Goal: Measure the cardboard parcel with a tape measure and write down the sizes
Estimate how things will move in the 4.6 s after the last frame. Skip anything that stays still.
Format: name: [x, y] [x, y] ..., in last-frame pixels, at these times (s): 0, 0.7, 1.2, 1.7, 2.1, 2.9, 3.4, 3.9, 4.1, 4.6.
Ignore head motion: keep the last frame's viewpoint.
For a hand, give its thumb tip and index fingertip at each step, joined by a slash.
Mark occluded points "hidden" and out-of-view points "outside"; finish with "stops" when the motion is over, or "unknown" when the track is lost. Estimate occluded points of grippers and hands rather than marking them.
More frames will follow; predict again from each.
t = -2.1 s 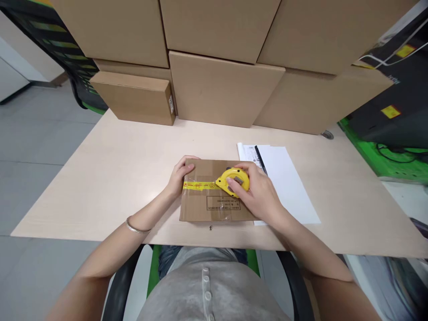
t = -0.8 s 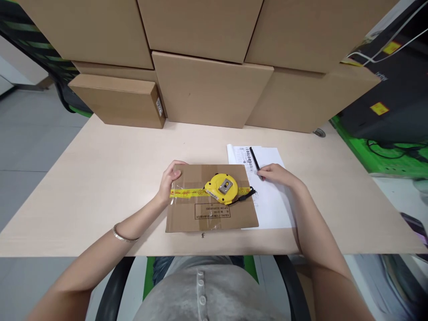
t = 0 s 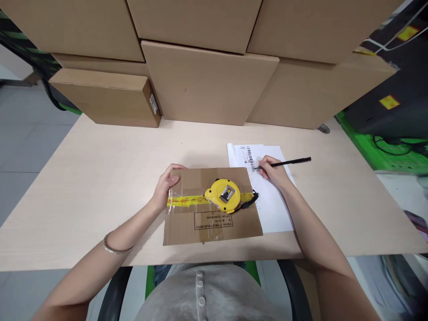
yellow tape measure: [224, 194] [224, 194] [224, 194] [224, 194] [224, 194] [224, 194] [224, 194] [222, 196] [213, 198] [176, 201]
black pen: [284, 163] [283, 164] [282, 164] [281, 163] [280, 164] [282, 161] [257, 165] [248, 171] stops
left hand: [181, 176]/[183, 172] [181, 176]/[182, 172] [181, 176]/[183, 172] [181, 176]/[183, 173] [181, 176]/[183, 173] [182, 176]/[184, 172] [180, 175]/[185, 165] [172, 179]/[183, 171] [174, 182]/[185, 174] [169, 185]/[182, 184]
right hand: [253, 161]/[263, 168] [251, 169]/[262, 170] [250, 170]/[263, 171] [250, 170]/[262, 171] [251, 170]/[262, 171] [252, 167]/[264, 172] [251, 173]/[266, 186] [211, 201]/[218, 182] [201, 209]/[209, 185] [171, 209]/[159, 195]

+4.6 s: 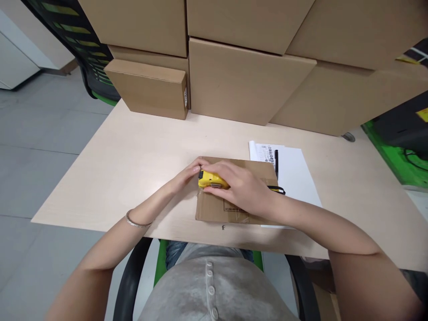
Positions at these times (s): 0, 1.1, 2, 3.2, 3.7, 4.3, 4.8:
cardboard parcel with yellow tape: [237, 192] [239, 191] [238, 190] [239, 177] [242, 171] [243, 172] [245, 185]
yellow tape measure: [213, 180] [304, 185] [298, 178] [207, 156] [316, 168] [322, 163] [263, 211]
left hand: [202, 168]/[209, 171] [204, 178]/[209, 169] [193, 164]/[204, 164] [190, 149]/[203, 152] [203, 157]/[205, 155] [203, 158]/[206, 155] [218, 237]/[234, 207]
right hand: [205, 189]/[196, 174] [291, 192]/[295, 182] [296, 168]/[287, 178] [197, 167]/[205, 156] [299, 177]/[304, 164] [302, 173]/[311, 162] [249, 238]/[241, 213]

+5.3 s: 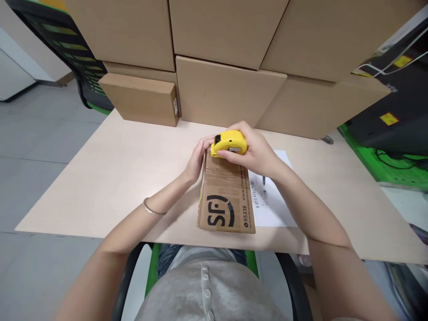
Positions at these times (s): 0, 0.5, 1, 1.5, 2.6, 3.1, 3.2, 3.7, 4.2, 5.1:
cardboard parcel with yellow tape: [226, 190] [224, 188] [225, 189] [227, 192] [223, 184] [223, 185] [222, 185] stops
yellow tape measure: [229, 144] [259, 152] [270, 158] [224, 155] [272, 173] [309, 135] [263, 148] [224, 174] stops
black pen: [264, 179] [264, 179] [264, 179] [264, 179] [264, 179] [264, 179] [263, 177] [260, 169] [258, 163] [285, 161]
left hand: [202, 133]/[221, 140] [214, 150]/[222, 150] [215, 150]/[223, 152] [204, 148]/[221, 141] [193, 164]/[197, 152] [194, 164]/[197, 155] [194, 164]/[197, 155] [190, 165]/[193, 160] [189, 163]/[193, 156] [193, 165]/[194, 156]
right hand: [215, 154]/[223, 139] [246, 162]/[251, 151] [257, 167]/[264, 156] [212, 166]/[221, 149] [269, 163]/[266, 170] [314, 115]/[299, 134] [260, 137]/[261, 147] [254, 150]/[260, 159] [250, 175]/[259, 184] [255, 168]/[263, 171]

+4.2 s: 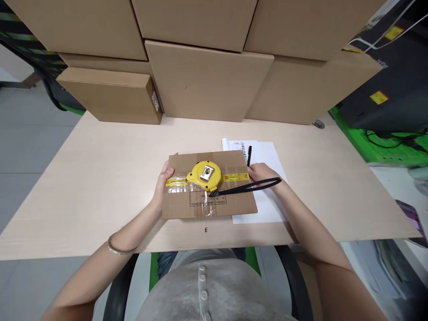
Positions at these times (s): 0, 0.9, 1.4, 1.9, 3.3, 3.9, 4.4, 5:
black pen: [249, 157] [276, 153] [269, 157] [268, 155] [267, 155] [268, 154] [267, 153] [267, 149]
right hand: [243, 170]/[251, 179] [246, 163]/[254, 164] [241, 166]/[251, 168] [242, 166]/[251, 168] [242, 167]/[250, 168] [242, 166]/[251, 169] [241, 167]/[250, 168] [242, 160]/[253, 168]

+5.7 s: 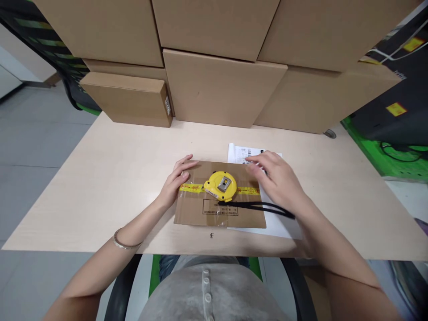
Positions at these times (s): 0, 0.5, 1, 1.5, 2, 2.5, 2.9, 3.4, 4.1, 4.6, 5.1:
yellow tape measure: [221, 185] [192, 183] [258, 181] [283, 190] [284, 193] [198, 195] [283, 172] [304, 223] [248, 180] [225, 178] [300, 180]
left hand: [190, 173]/[196, 165] [173, 165]/[194, 168] [186, 184]/[195, 173] [185, 184]/[194, 173] [185, 184]/[194, 173] [177, 173]/[195, 167] [174, 165]/[193, 171] [166, 182]/[176, 162] [160, 173]/[192, 175] [181, 182]/[190, 177] [182, 182]/[191, 177]
right hand: [246, 164]/[244, 166] [186, 195]/[181, 177] [253, 192]/[251, 175] [279, 199]/[281, 182] [275, 199]/[275, 187] [197, 203]/[193, 193] [277, 166]/[273, 174] [299, 221]/[295, 216] [236, 202]/[244, 175] [218, 191]/[212, 176] [286, 191]/[286, 176]

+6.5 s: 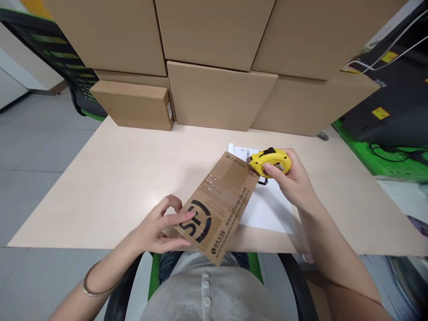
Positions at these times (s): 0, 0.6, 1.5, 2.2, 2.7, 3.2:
cardboard parcel with yellow tape: [217, 205] [223, 196] [225, 198] [225, 198] [226, 196] [222, 186]
yellow tape measure: [270, 162] [252, 137] [266, 159] [232, 157] [251, 141] [269, 159]
left hand: [187, 241]/[195, 213] [192, 235]/[203, 195] [208, 158]/[213, 159] [205, 158]/[212, 157] [209, 262]/[217, 228] [176, 172]/[192, 167]
right hand: [264, 163]/[269, 158] [242, 144]/[249, 133] [253, 170]/[254, 157] [222, 168]/[226, 156] [257, 128]/[244, 137] [261, 152]/[267, 157]

